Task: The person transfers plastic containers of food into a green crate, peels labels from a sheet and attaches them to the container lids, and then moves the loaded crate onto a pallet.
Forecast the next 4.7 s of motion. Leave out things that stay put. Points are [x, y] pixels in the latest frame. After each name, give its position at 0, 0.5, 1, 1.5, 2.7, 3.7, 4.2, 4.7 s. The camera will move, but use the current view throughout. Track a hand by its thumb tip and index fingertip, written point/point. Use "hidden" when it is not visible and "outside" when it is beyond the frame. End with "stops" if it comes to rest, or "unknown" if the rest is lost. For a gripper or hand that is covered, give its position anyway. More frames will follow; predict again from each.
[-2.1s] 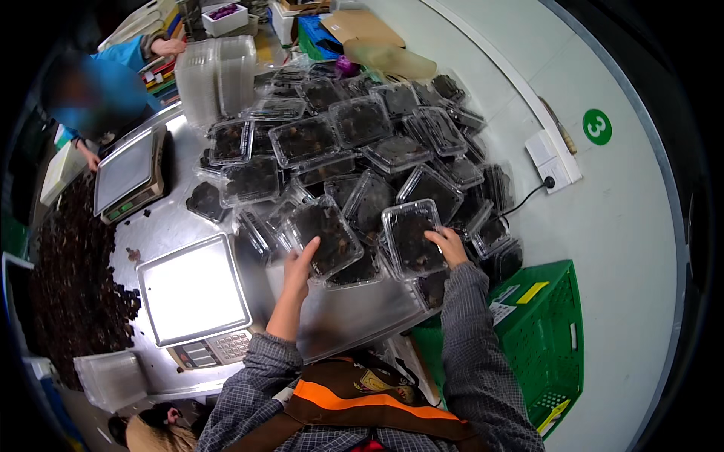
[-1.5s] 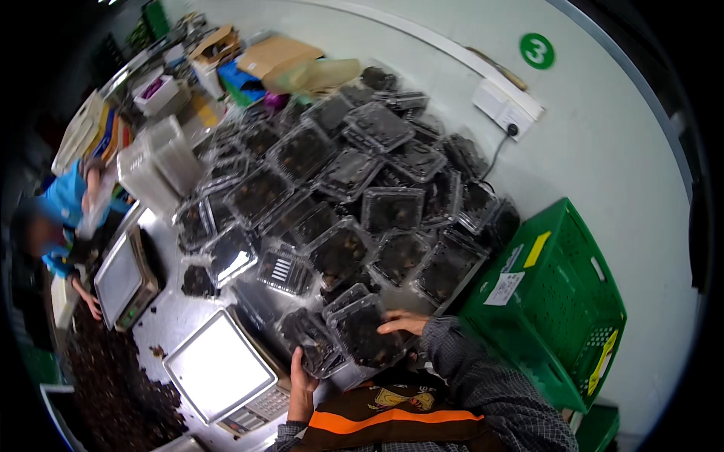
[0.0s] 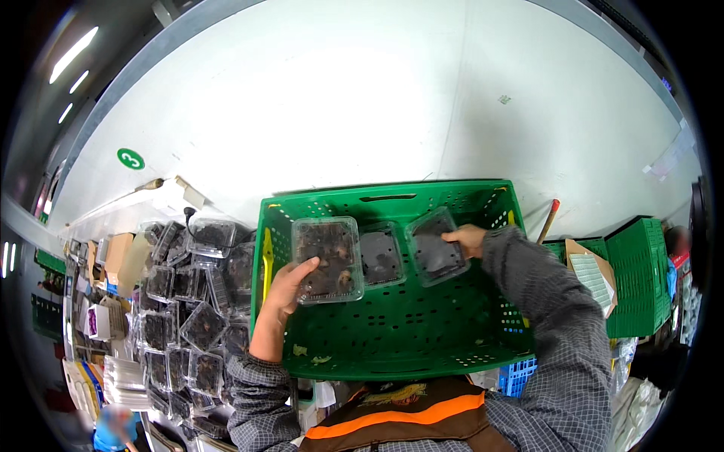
clear plastic food container: [328, 260] [312, 259] stops
clear plastic food container: [437, 246] [457, 245] stops
clear plastic food container: hidden hidden [161, 357] [188, 326] [217, 399] [210, 393] [288, 324] [307, 302]
clear plastic food container: hidden hidden hidden hidden [273, 383] [222, 373] [326, 353] [372, 320]
clear plastic food container: hidden hidden hidden hidden [230, 346] [340, 362] [409, 315] [448, 309]
left hand: [313, 259]/[321, 261] [445, 287]/[432, 267] [269, 348]/[259, 327] [220, 321]/[206, 309] [222, 397]/[224, 397] [194, 406]/[201, 391] [274, 298]/[293, 298] [278, 285]/[286, 275]
right hand: [441, 234]/[437, 243] [460, 224]/[466, 210] [457, 210]/[457, 187] [220, 295]/[233, 265] [237, 340]/[241, 344] [362, 349]/[351, 327] [426, 299]/[419, 305] [452, 306]/[454, 307]

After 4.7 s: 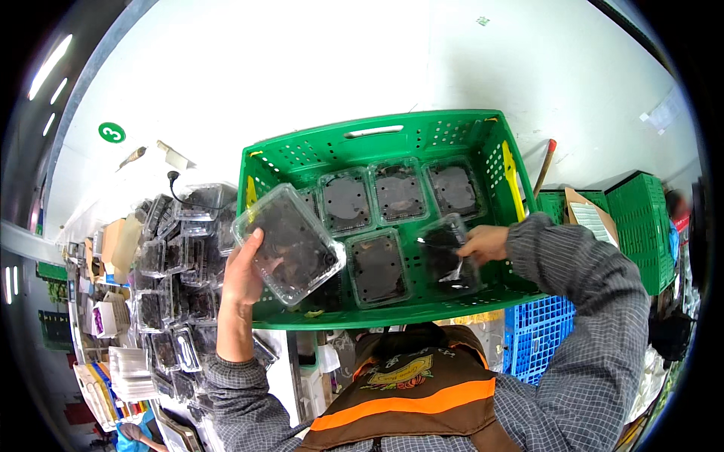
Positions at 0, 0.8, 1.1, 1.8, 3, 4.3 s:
clear plastic food container: [288, 243] [302, 286] [301, 281] hidden [432, 281] hidden
clear plastic food container: [449, 254] [483, 254] [470, 258] [530, 258] hidden hidden
large sheet of green labels: [592, 224] [592, 224] [592, 224] [592, 224] [565, 221] [471, 316]
left hand: [260, 232]/[270, 223] [334, 272]/[322, 246] [319, 253]/[310, 250] [423, 228]/[424, 207] [581, 226]/[582, 231] [454, 331]/[451, 329]
right hand: [454, 250]/[455, 253] [473, 230]/[487, 217] [476, 252]/[490, 229] [561, 259]/[566, 245] [587, 263]/[584, 260] [501, 332]/[500, 338]

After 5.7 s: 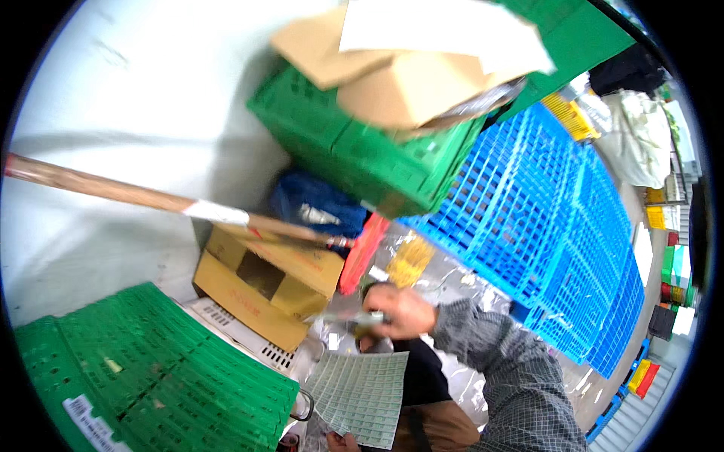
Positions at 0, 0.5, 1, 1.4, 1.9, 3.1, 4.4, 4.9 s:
large sheet of green labels: [356, 395] [388, 405] hidden hidden hidden hidden hidden hidden
narrow sheet of green labels: [348, 319] [463, 12] [482, 9] [482, 9] [482, 9] hidden hidden hidden
left hand: [344, 433]/[339, 431] [375, 417]/[366, 415] outside unknown
right hand: [377, 325]/[364, 309] [504, 12]/[503, 20] [502, 199]/[485, 217] unknown

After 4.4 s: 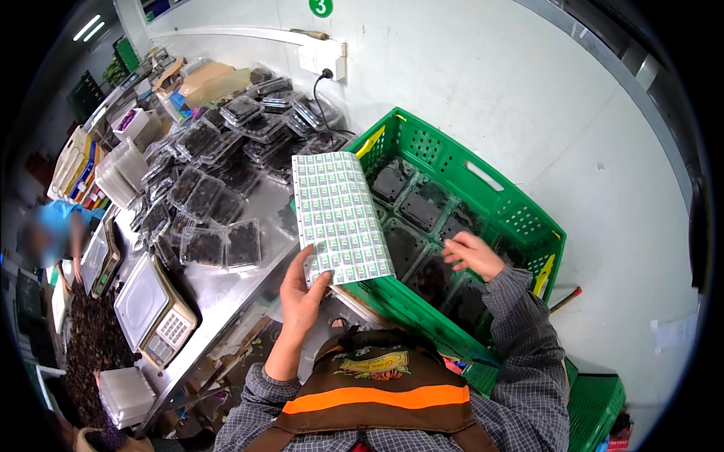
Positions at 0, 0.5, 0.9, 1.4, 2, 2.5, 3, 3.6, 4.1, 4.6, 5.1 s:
large sheet of green labels: [339, 217] [348, 222] [371, 210] [270, 240] [255, 329] [232, 312] [254, 302] [261, 304] [269, 291] [311, 262] [443, 270]
left hand: [327, 273]/[312, 247] [316, 278]/[312, 263] [308, 265]/[302, 248] [182, 287]/[171, 288] [170, 311]/[167, 312] [197, 288]/[202, 296] [219, 285]/[217, 271] [221, 282]/[221, 274] [215, 279]/[212, 269] [232, 244]/[228, 243] [320, 296]/[306, 282]
right hand: [447, 243]/[447, 249] [414, 256]/[411, 244] [442, 246]/[436, 233] [395, 223]/[393, 208] [350, 208]/[328, 204] [256, 284]/[263, 269] [281, 265]/[283, 249] [303, 256]/[308, 242] [338, 242]/[342, 229] [367, 206]/[376, 210] [489, 252]/[475, 254]

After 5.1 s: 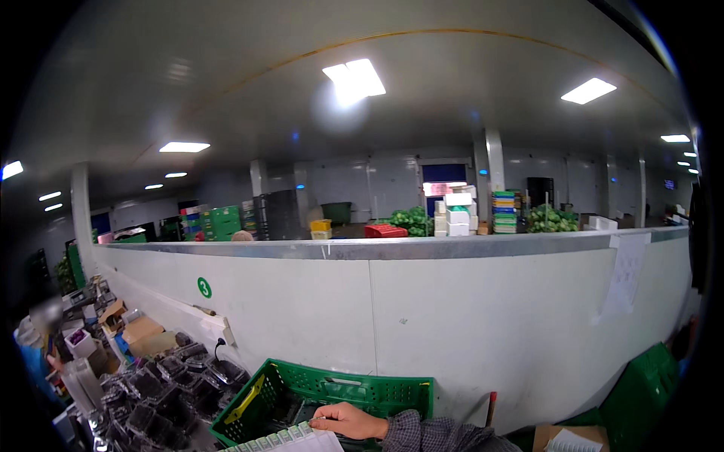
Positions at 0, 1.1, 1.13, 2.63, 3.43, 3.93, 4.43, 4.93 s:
large sheet of green labels: [292, 442] outside outside outside outside outside outside outside
small green label: hidden hidden hidden hidden [369, 449] outside outside outside
right hand: [312, 423]/[313, 428] [325, 425]/[314, 450] [325, 424]/[314, 448] outside [369, 448]/[368, 447] outside [357, 444]/[346, 450] [341, 447]/[326, 450]

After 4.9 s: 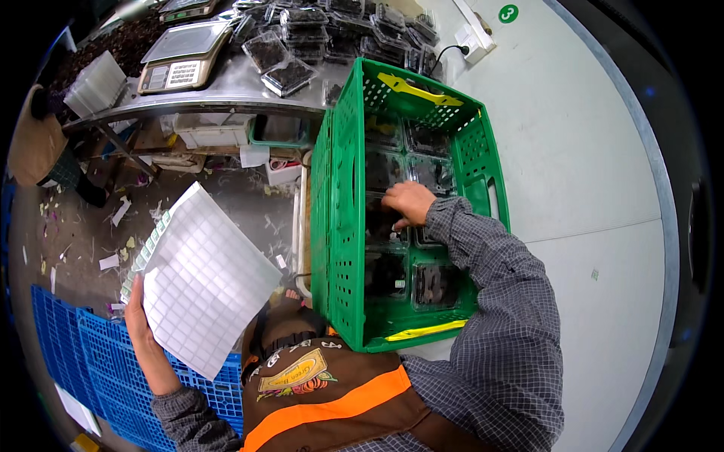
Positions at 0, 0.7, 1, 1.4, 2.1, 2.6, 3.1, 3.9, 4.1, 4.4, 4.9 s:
large sheet of green labels: [206, 280] [217, 288] [214, 282] [211, 274] [233, 251] [224, 266] [225, 277] [230, 275] stops
small green label: hidden hidden hidden hidden [273, 213] [394, 133] stops
small green label: hidden hidden hidden hidden hidden hidden [428, 124] [445, 141] stops
left hand: [138, 275]/[152, 270] [159, 266]/[158, 259] [168, 264]/[165, 259] [174, 251]/[170, 243] [185, 213]/[186, 206] [163, 243]/[159, 234] [159, 256]/[156, 251] [163, 256]/[163, 251] [164, 256]/[162, 248] [168, 252]/[165, 245] [173, 251]/[171, 243]
right hand: [398, 221]/[391, 205] [397, 173]/[387, 165] [379, 128]/[388, 121] [265, 222]/[251, 197] [310, 196]/[299, 182] [404, 129]/[400, 126] [432, 130]/[427, 122] [452, 141]/[448, 125] [465, 171]/[458, 161] [459, 184]/[453, 176] [452, 187]/[444, 176]

